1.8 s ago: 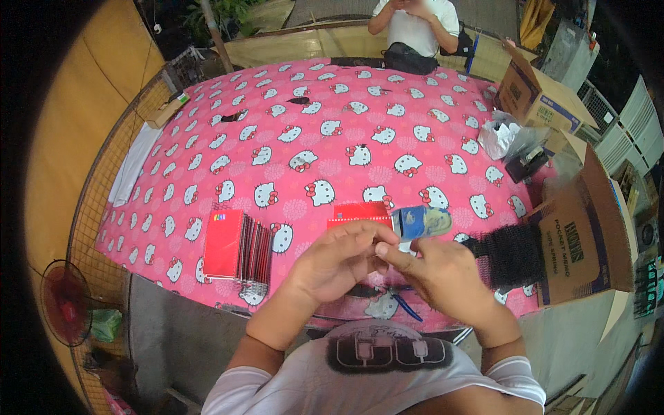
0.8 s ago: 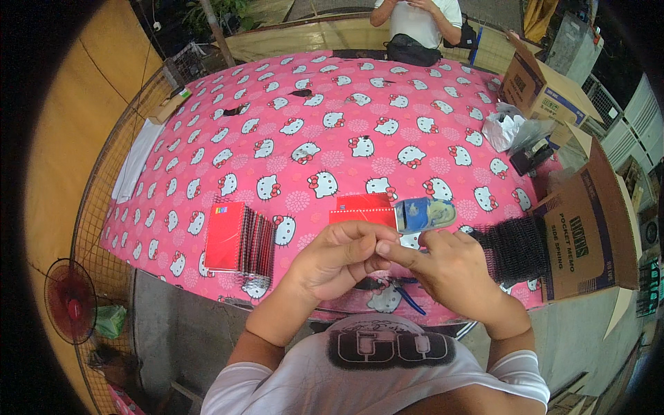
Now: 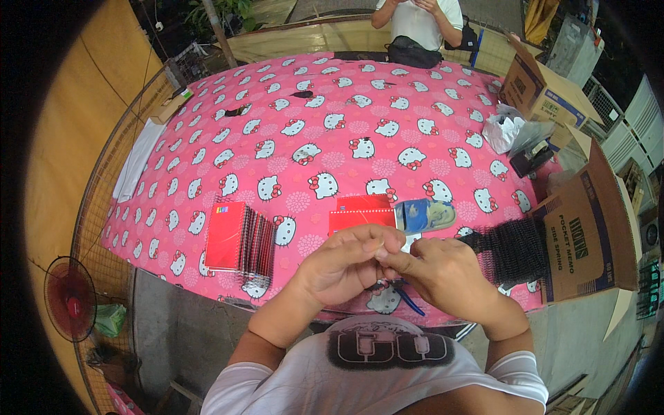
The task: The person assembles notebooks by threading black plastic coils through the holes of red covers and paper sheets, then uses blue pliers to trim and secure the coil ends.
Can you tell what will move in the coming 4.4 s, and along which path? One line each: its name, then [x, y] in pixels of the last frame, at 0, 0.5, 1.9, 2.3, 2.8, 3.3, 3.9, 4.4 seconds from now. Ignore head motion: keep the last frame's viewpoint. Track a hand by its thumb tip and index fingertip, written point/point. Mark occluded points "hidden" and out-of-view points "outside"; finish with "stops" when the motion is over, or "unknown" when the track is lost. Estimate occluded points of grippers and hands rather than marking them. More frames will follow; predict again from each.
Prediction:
left hand: [369, 239]/[390, 244] [367, 231]/[389, 236] [391, 182]/[395, 171] [381, 178]/[384, 170] [363, 159]/[365, 155] [366, 146]/[368, 144] [362, 204]/[360, 186] [357, 212]/[356, 201]
right hand: [406, 273]/[375, 249] [405, 271]/[382, 243] [470, 324]/[469, 324] [470, 315]/[468, 316] [473, 302]/[471, 304] stops

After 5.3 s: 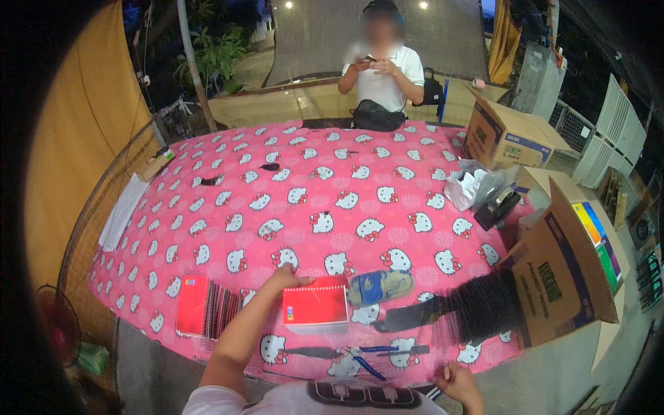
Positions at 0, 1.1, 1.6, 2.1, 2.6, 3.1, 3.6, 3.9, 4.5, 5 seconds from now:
red pocket notebook: [314, 306] [322, 290] [321, 304] [315, 301] [319, 303] [321, 301] [319, 304] [320, 303] [321, 303] [323, 298]
blue and beige slipper: [380, 287] [380, 287] [380, 287] [380, 287] [380, 287] [380, 287] [380, 287] [380, 287] [378, 274] [367, 273]
black plastic coil: hidden hidden hidden hidden [389, 301] [383, 295] [374, 297] [374, 297] [364, 304] [358, 300]
left hand: [314, 281]/[292, 269] [304, 293]/[285, 269] [314, 304]/[293, 274] [335, 300]/[331, 294] [339, 300]/[334, 293] [341, 299]/[335, 288] [338, 300]/[333, 291] [337, 300]/[333, 290] [337, 305]/[325, 292] [336, 301]/[324, 285]
right hand: [433, 379]/[446, 378] [337, 294]/[342, 272] [333, 303]/[341, 288] [417, 295]/[429, 295] [371, 308]/[369, 295] [369, 294]/[360, 289] [356, 299]/[357, 287] [353, 295]/[355, 292] [398, 291]/[402, 275] [374, 286]/[370, 267]

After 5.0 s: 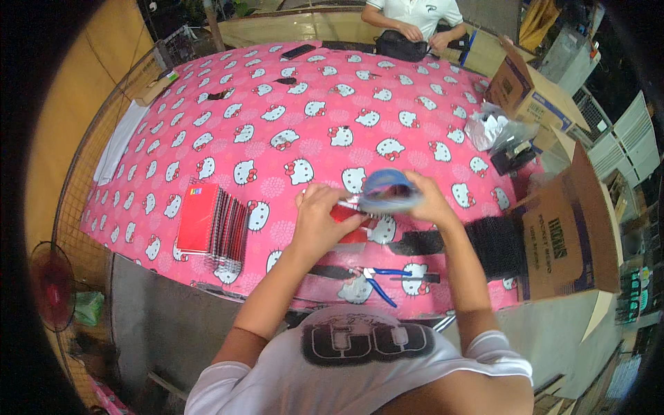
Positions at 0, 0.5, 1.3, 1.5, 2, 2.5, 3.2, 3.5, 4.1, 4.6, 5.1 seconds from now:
red pocket notebook: [342, 213] [344, 219] [343, 215] [352, 204] [350, 217] [359, 211] [362, 214] [359, 218] [360, 220] [354, 223] [349, 228]
blue and beige slipper: [389, 192] [365, 180] [369, 180] [398, 167] [375, 182] [396, 169] [373, 191] stops
black plastic coil: [382, 217] [378, 217] [382, 208] [383, 184] [397, 210] [402, 197] [389, 199] [385, 200] [374, 208] [361, 210] [352, 214]
left hand: [358, 217]/[348, 197] [332, 213]/[316, 188] [326, 206]/[317, 190] [333, 202]/[330, 187] [341, 206]/[341, 197] [339, 200]/[335, 184] [348, 206]/[347, 191] [349, 211]/[348, 199] [355, 212]/[359, 201] [341, 213]/[337, 199] [343, 221]/[339, 206]
right hand: [395, 206]/[393, 185] [384, 187]/[383, 171] [381, 199]/[376, 171] [408, 188]/[410, 170] [387, 200]/[382, 175] [407, 192]/[411, 173] [377, 203]/[383, 193] [374, 202]/[377, 196] [372, 211]/[376, 204] [373, 221]/[380, 207] [356, 234]/[368, 216]

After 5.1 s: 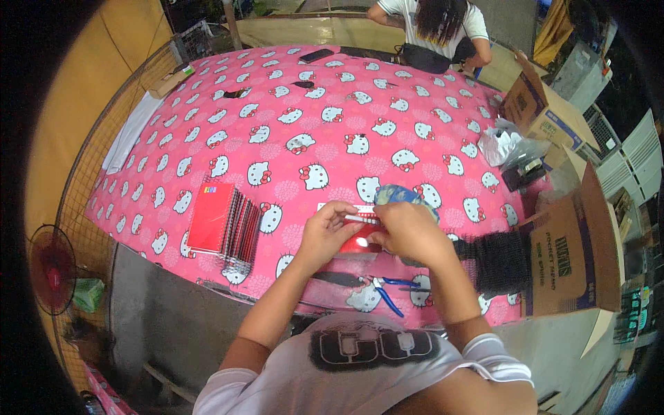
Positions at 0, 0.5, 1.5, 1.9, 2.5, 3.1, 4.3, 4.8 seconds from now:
red pocket notebook: [363, 232] [351, 234] [359, 216] [361, 217] [210, 195] [209, 210] stops
blue-handled pliers: [386, 287] [386, 287] [404, 278] [391, 263] [392, 290] stops
black plastic coil: [366, 219] [349, 218] [374, 222] [379, 222] [230, 201] [226, 213] stops
left hand: [358, 226]/[355, 210] [343, 224]/[345, 211] [369, 240]/[362, 231] [366, 245]/[367, 233] [175, 208]/[184, 219] [170, 223]/[167, 216] [333, 215]/[336, 201] [334, 218]/[336, 198]
right hand: [370, 239]/[383, 222] [358, 245]/[365, 227] [400, 291]/[406, 267] [386, 275]/[396, 253] [395, 290]/[401, 276] [454, 339]/[451, 343] [448, 322]/[448, 324] [445, 332]/[442, 330]

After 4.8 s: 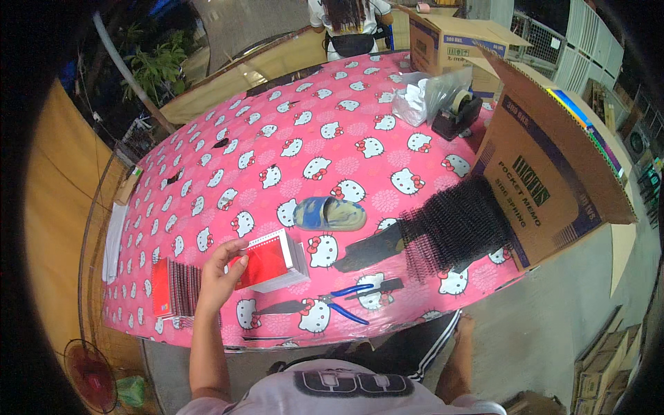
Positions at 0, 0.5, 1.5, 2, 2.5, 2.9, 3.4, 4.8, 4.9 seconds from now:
red pocket notebook: [259, 264] [259, 264] [259, 264] [252, 263] [249, 258] [264, 250] [264, 258] [256, 260] [256, 261]
left hand: [243, 260]/[241, 242] [275, 233]/[272, 217] [201, 256]/[205, 249] [220, 257]/[224, 249] [223, 255]/[231, 248] [242, 257]/[231, 236] [265, 254]/[260, 247] [273, 253]/[269, 242] [272, 253]/[269, 243]
right hand: [462, 314]/[458, 312] [468, 304]/[463, 303] [256, 278]/[243, 273] [258, 281]/[240, 269] [247, 251]/[233, 238] [282, 239]/[281, 218] [284, 257]/[281, 240] [300, 242]/[293, 232] [298, 245]/[290, 235]

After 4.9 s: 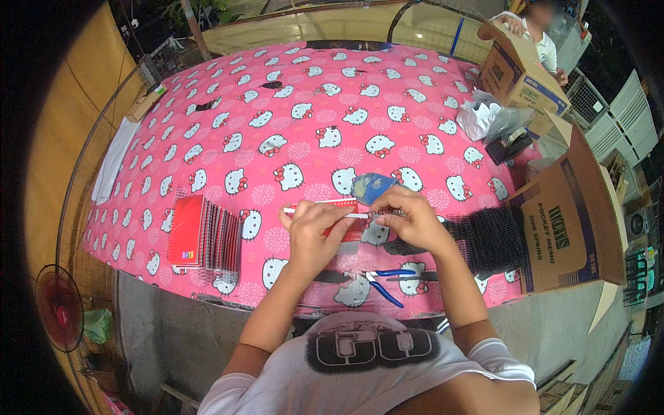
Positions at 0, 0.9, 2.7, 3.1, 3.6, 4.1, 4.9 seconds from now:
blue and beige slipper: [380, 189] [380, 189] [380, 189] [380, 189] [383, 191] [424, 197] [394, 177]
left hand: [349, 221]/[349, 210] [355, 220]/[350, 209] [344, 223]/[341, 210] [343, 223]/[342, 215] [354, 218]/[350, 206] [360, 220]/[348, 209] [339, 211]/[334, 179]
right hand: [379, 221]/[375, 209] [375, 221]/[373, 211] [370, 220]/[371, 204] [360, 219]/[363, 210] [397, 208]/[405, 194] [398, 208]/[396, 184] [382, 195]/[375, 171]

